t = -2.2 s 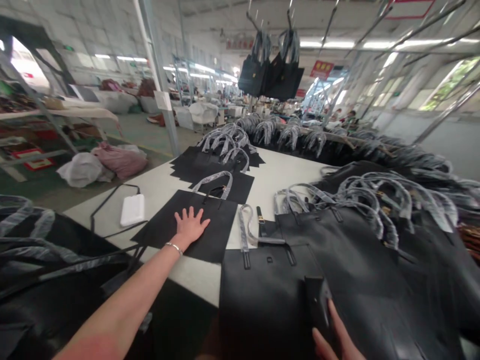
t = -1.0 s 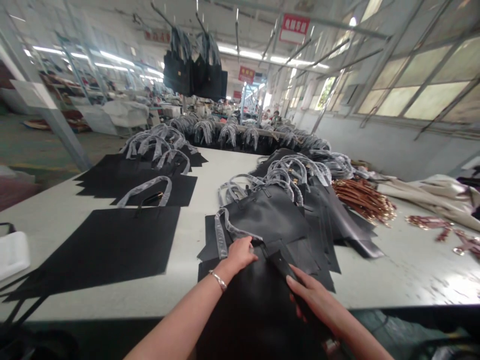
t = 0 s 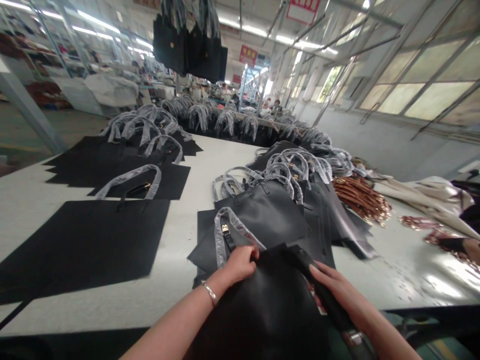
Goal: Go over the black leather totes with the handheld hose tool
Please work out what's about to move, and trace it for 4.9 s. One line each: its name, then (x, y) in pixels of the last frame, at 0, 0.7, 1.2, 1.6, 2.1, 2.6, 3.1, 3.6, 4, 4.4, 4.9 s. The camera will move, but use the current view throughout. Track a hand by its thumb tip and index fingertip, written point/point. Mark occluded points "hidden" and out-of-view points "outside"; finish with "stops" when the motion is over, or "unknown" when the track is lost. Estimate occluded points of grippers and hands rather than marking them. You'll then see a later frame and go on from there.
black handheld hose tool: (317, 282) (303, 285) (278, 291) (275, 296) (251, 299) (240, 289) (221, 300) (213, 294) (246, 247) (260, 248) (274, 252)
black leather tote panel with wrapped handle: (259, 310) (253, 319) (251, 331) (254, 327) (257, 327) (260, 323) (256, 323) (258, 315) (255, 297) (252, 288) (246, 279)
left hand: (252, 265)/(259, 259) (254, 262)/(268, 247) (223, 301)/(233, 285) (222, 298)/(226, 279) (211, 286)/(223, 267) (208, 292)/(209, 294) (207, 342)/(214, 333) (206, 338)/(213, 334) (217, 279)/(220, 275) (230, 226)/(235, 225) (224, 234)/(224, 235)
right hand: (309, 264)/(305, 267) (303, 283)/(295, 271) (268, 283)/(265, 274) (270, 290)/(269, 280) (243, 297)/(243, 283) (229, 287)/(231, 275) (205, 299)/(208, 290) (194, 289)/(202, 296) (235, 236)/(236, 239) (252, 238)/(253, 237) (271, 244)/(268, 237)

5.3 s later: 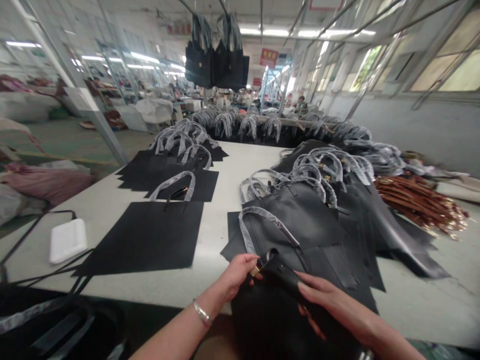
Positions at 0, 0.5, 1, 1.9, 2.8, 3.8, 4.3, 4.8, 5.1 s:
black handheld hose tool: (299, 290) (311, 290) (313, 310) outside (357, 311) (316, 264) (365, 291) outside (427, 336)
black leather tote panel with wrapped handle: (285, 310) (284, 320) (288, 327) (267, 277) (262, 265) (262, 274) (281, 261) (289, 280) (296, 294)
left hand: (263, 262)/(264, 265) (271, 278)/(275, 280) (286, 300)/(286, 288) (248, 239)/(245, 229) (305, 279)/(303, 253) (283, 259)/(282, 240) (284, 241)/(281, 241) unknown
right hand: (297, 280)/(284, 271) (310, 280)/(299, 274) (315, 302)/(303, 285) (409, 350)/(396, 338) (356, 299)/(348, 292) (306, 247)/(299, 244) (368, 313)/(356, 275) (471, 343)/(471, 324) (415, 339)/(410, 316)

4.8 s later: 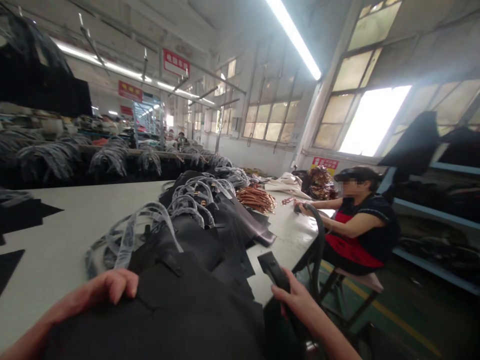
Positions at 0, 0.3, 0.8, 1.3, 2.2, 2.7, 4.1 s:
black handheld hose tool: (281, 286) (261, 298) (213, 314) (193, 315) outside outside (264, 288)
black leather tote panel with wrapped handle: (166, 355) outside outside outside outside outside outside
right hand: (271, 285)/(274, 269) (254, 310)/(256, 289) (199, 324)/(198, 310) (178, 326)/(182, 301) outside outside/(120, 339) (256, 301)/(258, 288)

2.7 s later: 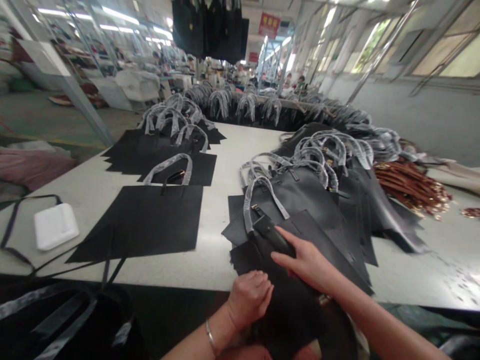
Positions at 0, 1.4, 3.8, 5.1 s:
black handheld hose tool: (279, 245) (438, 300) hidden (337, 280)
black leather tote panel with wrapped handle: (289, 278) (302, 276) (278, 257) (182, 212)
left hand: (270, 285)/(272, 288) (258, 232)/(254, 239) (248, 235)/(247, 224) (276, 221)/(271, 206)
right hand: (278, 255)/(277, 230) (425, 303)/(412, 290) unknown

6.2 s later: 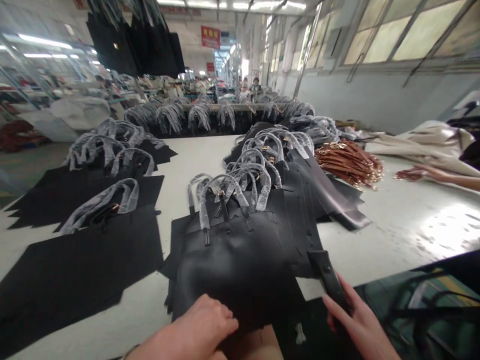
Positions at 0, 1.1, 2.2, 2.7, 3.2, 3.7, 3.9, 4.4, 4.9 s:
black handheld hose tool: (330, 283) (299, 247) (311, 257) (323, 260) (322, 276) (329, 283) (347, 281) (342, 288) (338, 294)
black leather tote panel with wrapped handle: (229, 275) (221, 289) (229, 296) stops
left hand: (228, 350)/(237, 336) (278, 314)/(275, 285) (277, 297)/(278, 266) (278, 297)/(278, 266) (278, 297)/(278, 266) (278, 295)/(278, 266) (281, 262)/(283, 263) (299, 258)/(296, 263) (304, 253)/(301, 255)
right hand: (324, 293)/(331, 272) (285, 241)/(288, 232) (301, 242)/(304, 247) (307, 245)/(310, 248) (307, 254)/(311, 259) (314, 263)/(318, 266) (334, 270)/(337, 266) unknown

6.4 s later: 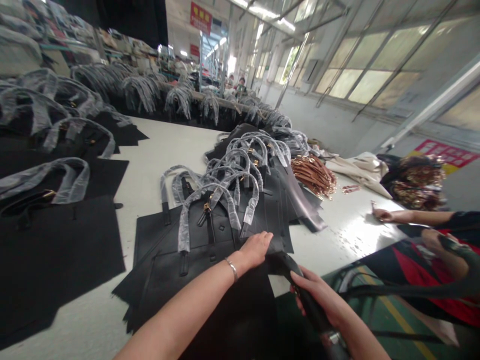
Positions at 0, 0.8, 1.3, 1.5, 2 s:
black handheld hose tool: (299, 284) (311, 288) stops
left hand: (262, 248)/(272, 239) (261, 253)/(268, 254) (268, 245)/(267, 249) (275, 241)/(274, 244) (279, 238)/(280, 241)
right hand: (289, 269)/(286, 268) (304, 280)/(303, 268) (307, 281)/(304, 268) stops

